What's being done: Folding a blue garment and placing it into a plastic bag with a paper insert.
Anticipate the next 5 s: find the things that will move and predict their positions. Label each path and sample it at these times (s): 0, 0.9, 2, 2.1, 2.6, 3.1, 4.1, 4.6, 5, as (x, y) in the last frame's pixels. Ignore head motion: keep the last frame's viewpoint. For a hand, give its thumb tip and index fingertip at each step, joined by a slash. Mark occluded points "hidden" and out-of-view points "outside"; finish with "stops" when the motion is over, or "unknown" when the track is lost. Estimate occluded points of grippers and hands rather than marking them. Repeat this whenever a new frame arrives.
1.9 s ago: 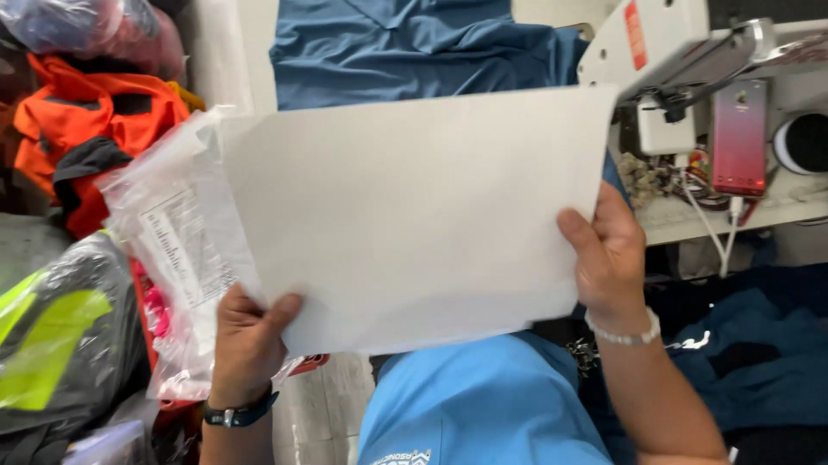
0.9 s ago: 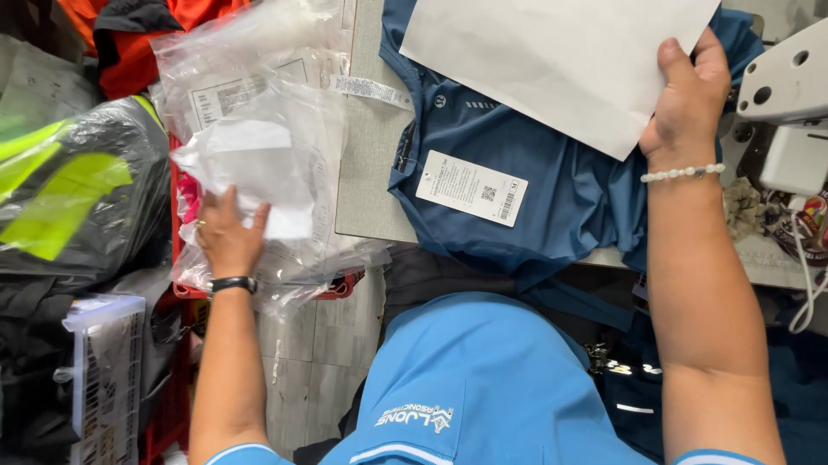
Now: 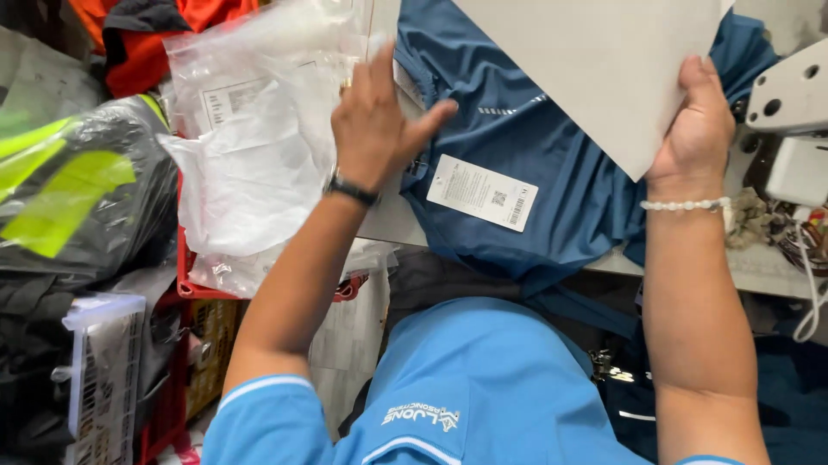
blue shirt: (550, 161) (550, 156) (534, 200) (532, 204) (532, 204) (532, 204) (568, 165) (564, 184) (553, 195)
white paper sheet: (602, 52) (577, 51) (595, 92) (600, 92) (593, 86) (585, 90) stops
white hang tag: (481, 192) (482, 139) (438, 176) (438, 176) (451, 177) (279, 100) (434, 80) (439, 71) hidden
left hand: (456, 102)/(391, 44) (450, 235)/(463, 197) unknown
right hand: (692, 61)/(684, 41) (706, 46)/(713, 18) (687, 104)/(727, 82) (685, 104)/(733, 86) (693, 101)/(721, 80) (599, 118)/(625, 92) (421, 63)/(420, 69) (447, 57)/(441, 45) (387, 77)/(378, 55)

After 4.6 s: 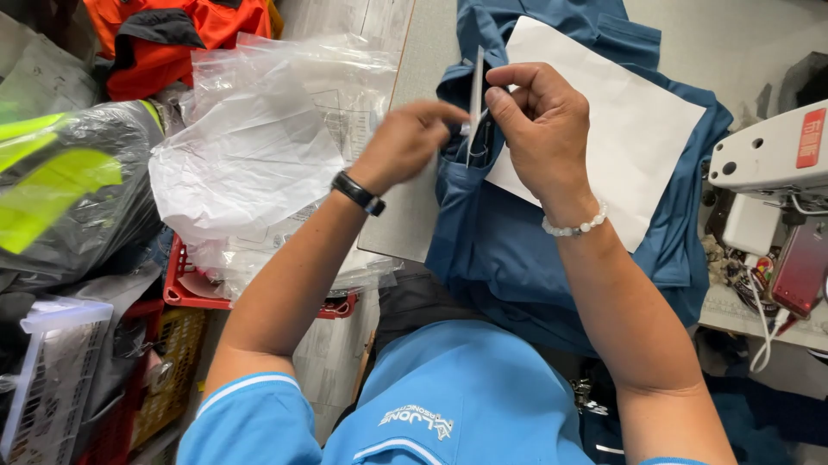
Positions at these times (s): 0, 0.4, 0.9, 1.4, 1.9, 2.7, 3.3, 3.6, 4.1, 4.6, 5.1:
blue shirt: (569, 213) (563, 221) (558, 237) (534, 207) (534, 233) (537, 245) (534, 246) (538, 249) (545, 247) (538, 252) (503, 252)
white paper sheet: (608, 136) (608, 136) (608, 136) (608, 136) (608, 136) (608, 136) (512, 117) (495, 138) (486, 139) (490, 140) (564, 119)
left hand: (442, 124)/(466, 118) (477, 185)/(468, 98) (426, 138)/(405, 132) (434, 33)/(441, 24) (477, 72)/(484, 30) (385, 175)/(354, 146) (354, 173)/(351, 149) (351, 175)/(345, 149) (363, 149)/(358, 145) (368, 96)/(362, 84) (416, 287)/(407, 284)
right hand: (493, 91)/(490, 81) (441, 100)/(439, 81) (433, 113)/(434, 80) (513, 209)/(522, 162) (543, 209)/(574, 154) (622, 176)/(671, 158) (620, 126)/(623, 124) (593, 133)/(598, 134) (588, 131)/(594, 135) (586, 132)/(595, 138) (711, 252)/(710, 247)

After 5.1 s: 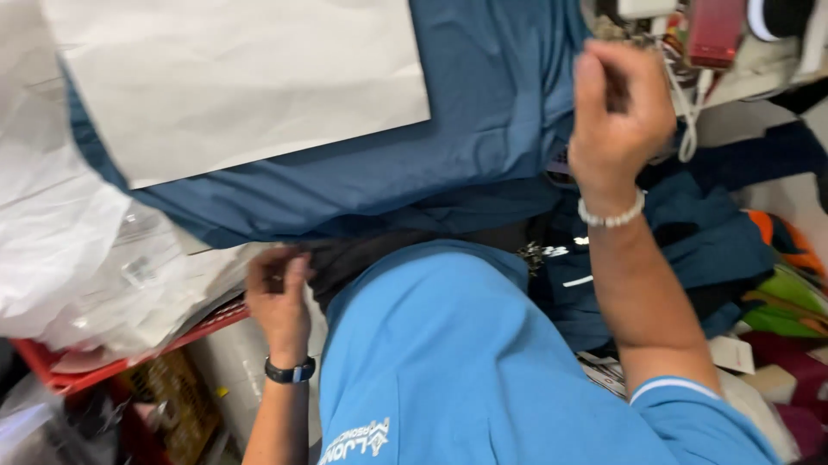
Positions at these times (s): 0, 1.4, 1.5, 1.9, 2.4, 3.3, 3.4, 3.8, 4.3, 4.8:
blue shirt: (375, 161) (375, 62) (375, 40) (368, 22) (319, 12) (332, 78) (340, 69) (346, 73) (334, 74) (335, 71)
right hand: (589, 57)/(587, 48) (672, 41)/(692, 6) (567, 71)/(561, 67) (412, 83)/(417, 43) (400, 75)/(406, 23) (604, 8)/outside (618, 20)/outside (636, 4)/outside (657, 24)/(680, 8) (637, 16)/(651, 0)

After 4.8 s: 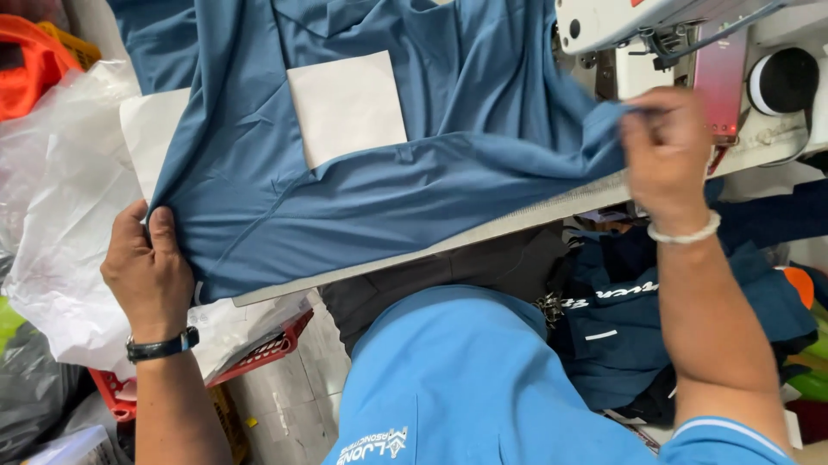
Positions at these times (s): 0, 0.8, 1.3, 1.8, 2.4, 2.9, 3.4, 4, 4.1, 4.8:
blue shirt: (362, 161) (376, 158) (380, 157) (387, 154) (426, 159) (431, 146) (381, 125) (393, 163) (406, 153) (391, 135)
left hand: (156, 212)/(151, 205) (154, 215)/(146, 206) (154, 209)/(150, 201) (139, 141)/(99, 116) outside outside outside (337, 232)/(339, 210) (280, 227)/(271, 190) (271, 232)/(255, 214)
right hand: (627, 110)/(638, 99) (637, 126)/(644, 116) (597, 125)/(611, 95) (513, 117)/(517, 94) outside outside (433, 43)/(424, 24) (524, 154)/(533, 86) (567, 136)/(580, 69) (552, 153)/(613, 98)

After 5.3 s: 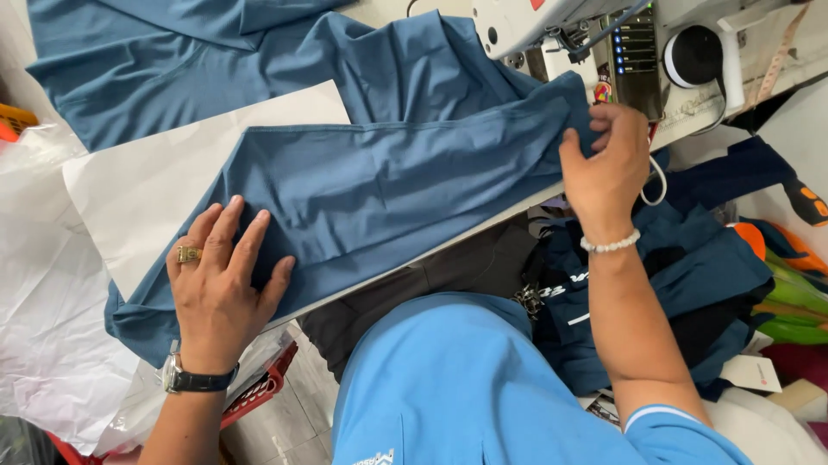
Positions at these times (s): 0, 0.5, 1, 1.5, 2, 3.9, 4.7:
blue shirt: (349, 149) (348, 143) (324, 137) (325, 147) (301, 195) (329, 113) (396, 158)
left hand: (288, 254)/(266, 218) (287, 252)/(264, 215) (227, 176)/(189, 129) (122, 8)/outside (26, 232)/(17, 238) unknown
right hand: (574, 134)/(590, 119) (558, 110)/(574, 94) (511, 96)/(505, 78) (374, 34)/(367, 22) (427, 112)/(396, 95) (518, 143)/(529, 113) (566, 208)/(567, 182)

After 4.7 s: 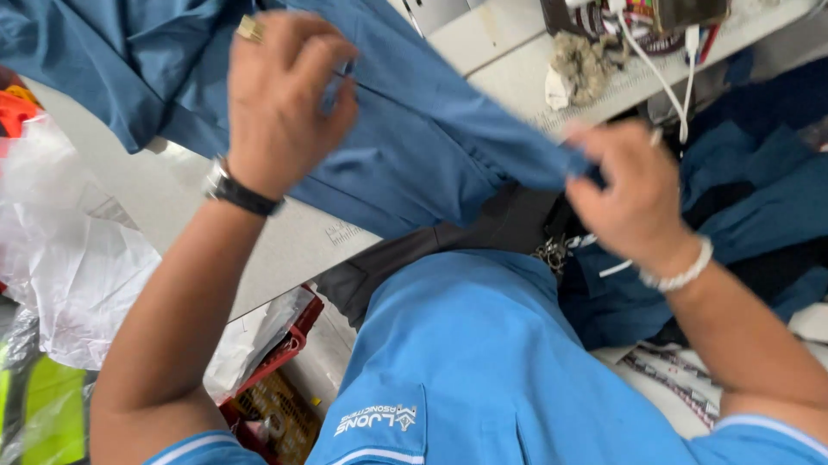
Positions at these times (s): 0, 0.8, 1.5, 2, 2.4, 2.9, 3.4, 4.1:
blue shirt: (362, 123) (340, 86) (356, 111) (385, 146) (369, 150) (360, 142) (329, 111) (307, 103)
left hand: (343, 76)/(353, 58) (470, 127)/(467, 131) (438, 261)/(420, 247) (412, 278)/(397, 308) (443, 305)/(433, 274) (459, 344)/(450, 313) (262, 39)/(283, 2) (197, 50)/(213, 36)
right hand: (575, 160)/(569, 130) (518, 190)/(527, 190) (526, 179)/(544, 169) (554, 117)/(568, 120) (549, 195)/(544, 176) (544, 219)/(546, 192) (610, 103)/(629, 72) (521, 247)/(526, 245)

